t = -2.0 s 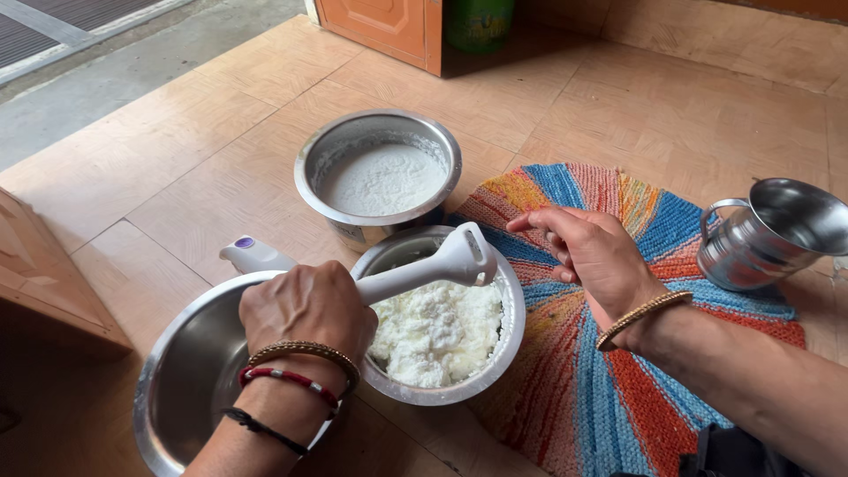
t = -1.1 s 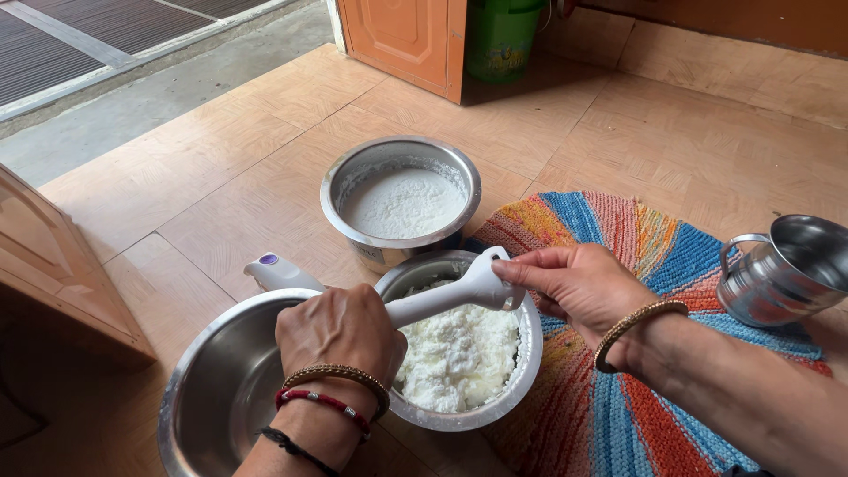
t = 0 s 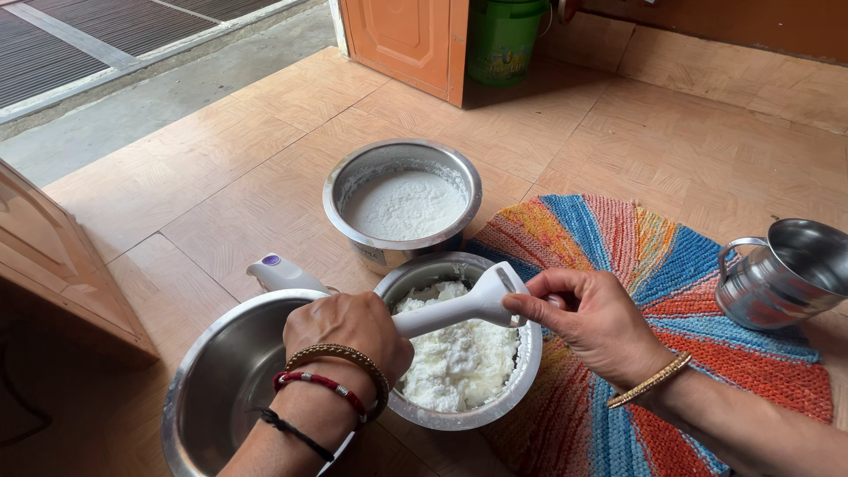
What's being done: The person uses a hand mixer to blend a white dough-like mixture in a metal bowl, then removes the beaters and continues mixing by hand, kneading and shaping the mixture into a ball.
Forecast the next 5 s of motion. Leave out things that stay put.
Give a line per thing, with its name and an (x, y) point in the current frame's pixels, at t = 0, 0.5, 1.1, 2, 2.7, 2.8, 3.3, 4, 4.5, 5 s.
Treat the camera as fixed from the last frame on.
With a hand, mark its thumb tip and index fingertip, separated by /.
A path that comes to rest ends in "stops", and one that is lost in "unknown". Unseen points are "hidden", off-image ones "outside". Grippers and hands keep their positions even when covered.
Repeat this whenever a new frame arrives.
white hand blender shaft attachment: (419, 319) (424, 318) (405, 297) (416, 302) (417, 318) (421, 317) (430, 320) (438, 331) (427, 339) (433, 337)
left hand: (385, 342)/(369, 339) (390, 343)/(371, 337) (377, 333)/(350, 339) (376, 329)/(361, 333) (384, 339)/(370, 341) (388, 344)/(374, 345) (406, 353)/(388, 348) (406, 367)/(390, 362) (395, 365)/(380, 361) (401, 372)/(385, 365)
right hand: (513, 308)/(517, 317) (519, 331)/(519, 317) (504, 386)/(492, 355) (502, 378)/(543, 360) (474, 376)/(481, 288) (455, 404)/(451, 313) (481, 363)/(486, 280) (494, 350)/(486, 280) (521, 349)/(529, 260) (547, 442)/(491, 356)

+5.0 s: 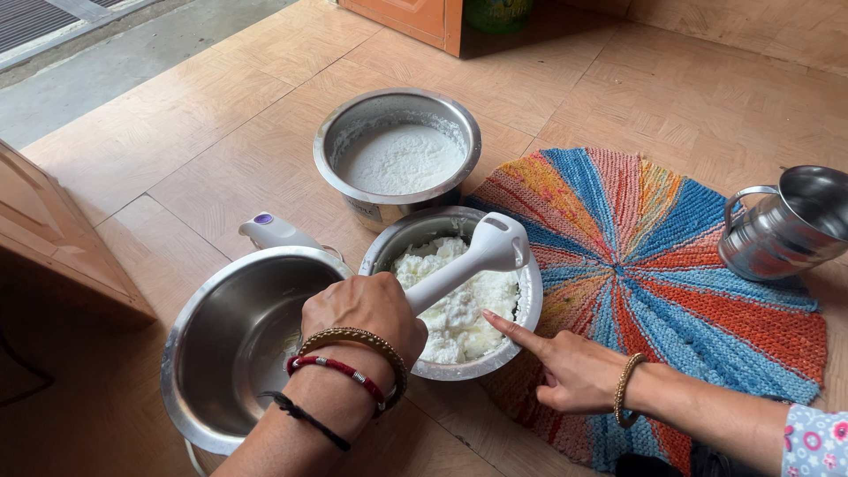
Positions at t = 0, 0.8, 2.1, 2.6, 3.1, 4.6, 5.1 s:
left hand: (402, 320)/(386, 314) (404, 321)/(393, 318) (446, 330)/(409, 337) (463, 312)/(422, 319) (455, 322)/(416, 322) (431, 320)/(396, 333) (423, 321)/(399, 317)
right hand: (547, 387)/(493, 306) (536, 339)/(526, 291) (520, 381)/(492, 284) (527, 396)/(481, 311) (529, 356)/(520, 321) (518, 371)/(498, 274) (513, 362)/(494, 350)

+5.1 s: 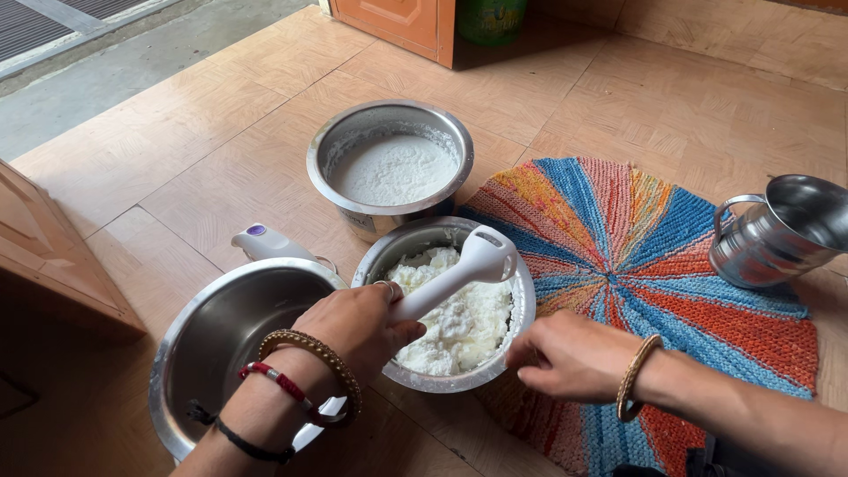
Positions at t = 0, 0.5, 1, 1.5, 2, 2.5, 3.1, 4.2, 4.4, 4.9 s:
white hand blender shaft attachment: (427, 295) (415, 283) (419, 275) (417, 286) (428, 232) (423, 221) (396, 241) (407, 253) (404, 238) (430, 249)
left hand: (420, 331)/(395, 327) (390, 316)/(385, 283) (382, 298)/(383, 273) (416, 311)/(377, 312) (381, 205)/(302, 172) (393, 177)/(394, 187) (356, 206)/(368, 213) (344, 216)/(360, 231) (352, 198)/(359, 216) (382, 199)/(391, 215)
right hand: (511, 371)/(491, 359) (519, 213)/(515, 249) (510, 239)/(504, 260) (513, 271)/(503, 288) (530, 229)/(545, 248) (512, 230)/(527, 246) (450, 238)/(439, 264) (449, 305)/(447, 279) (456, 305)/(444, 271) (514, 309)/(499, 254)

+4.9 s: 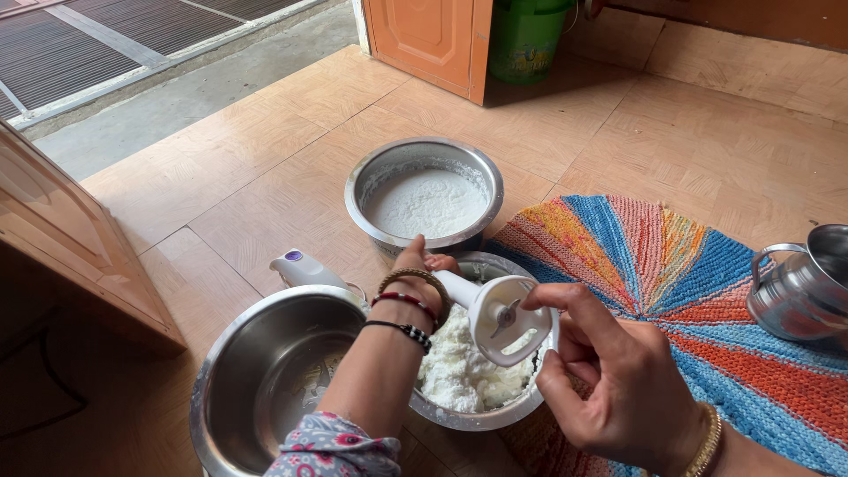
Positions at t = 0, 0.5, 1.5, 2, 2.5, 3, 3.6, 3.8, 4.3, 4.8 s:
white hand blender shaft attachment: (460, 289) (460, 286) (432, 279) (412, 289) (410, 298) (425, 298) (437, 308) (436, 299) stops
left hand: (416, 239)/(423, 255) (407, 220)/(409, 243) (349, 230)/(362, 251) (344, 235)/(346, 265) (350, 245)/(347, 274) (362, 245)/(354, 278) (377, 223)/(375, 267) (368, 225)/(366, 271) (366, 227)/(366, 274) (363, 223)/(362, 266)
right hand: (548, 356)/(534, 303) (538, 362)/(529, 288) (520, 353)/(498, 304) (556, 340)/(494, 323) (552, 343)/(510, 329) (572, 380)/(548, 353) (558, 359)/(549, 330) (554, 366)/(551, 319) (489, 446)/(518, 321) (521, 467)/(517, 404)

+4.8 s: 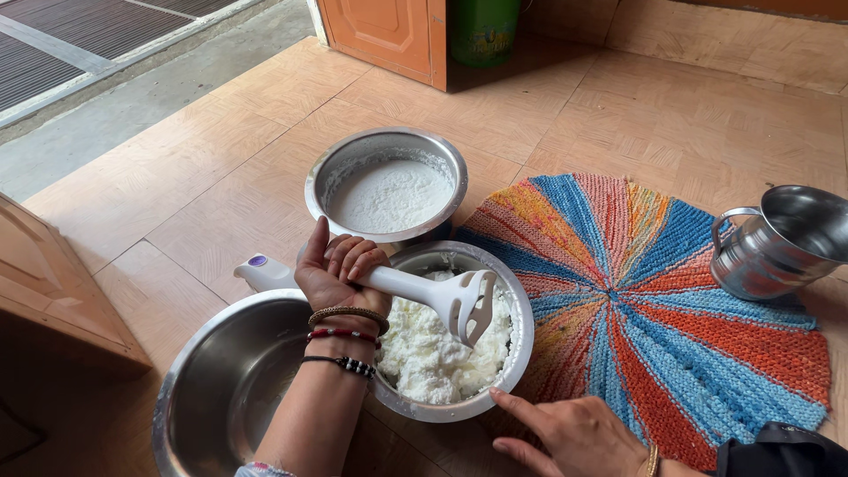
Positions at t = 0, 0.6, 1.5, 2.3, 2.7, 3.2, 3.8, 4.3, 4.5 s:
white hand blender shaft attachment: (401, 284) (393, 271) (410, 260) (400, 240) (401, 251) (399, 252) (407, 258) (393, 231) (394, 236)
left hand: (318, 218)/(321, 263) (310, 189)/(312, 239) (353, 165)/(344, 226) (330, 148)/(328, 206) (329, 185)/(331, 209) (321, 165)/(301, 152) (313, 183)/(298, 177) (261, 149)/(265, 167) (266, 138)/(266, 142)
right hand: (500, 449)/(493, 386) (518, 227)/(487, 272) (499, 276)/(527, 303) (496, 251)/(490, 270) (482, 292)/(477, 287) (490, 269)/(506, 291) (501, 266)/(507, 288) (486, 248)/(488, 267) (490, 249)/(489, 268)

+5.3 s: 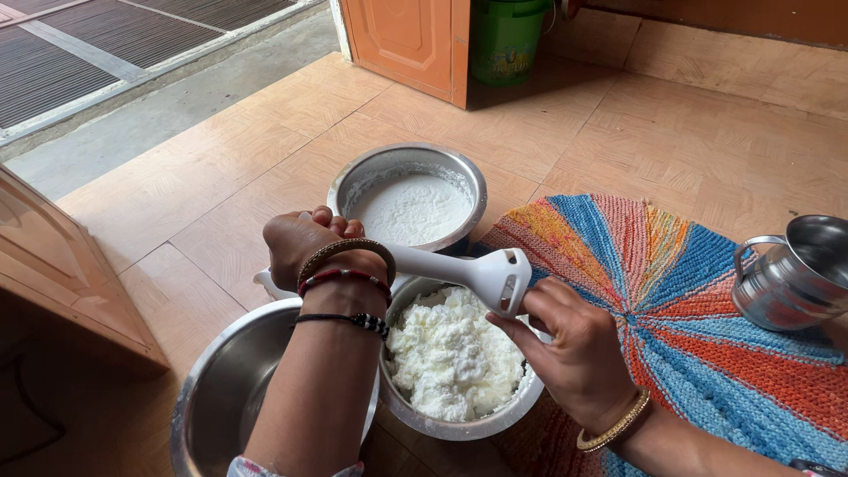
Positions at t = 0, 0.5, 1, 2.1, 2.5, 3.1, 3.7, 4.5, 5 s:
white hand blender shaft attachment: (413, 261) (396, 249) (391, 256) (401, 261) (407, 260) (417, 275) (418, 277) (426, 263) (414, 263)
left hand: (311, 230)/(307, 225) (265, 204)/(276, 199) (279, 217)/(279, 212) (291, 226)/(295, 221) (302, 224)/(303, 219) (313, 236)/(313, 228) (306, 217)/(307, 237) (300, 229)/(320, 233) (276, 239)/(309, 230)
right hand: (491, 327)/(498, 300) (501, 331)/(502, 303) (510, 338)/(542, 324) (568, 365)/(515, 358) (602, 370)/(545, 364) (557, 276)/(531, 313) (523, 297)/(519, 305) (514, 307)/(527, 298) (504, 319)/(516, 307)

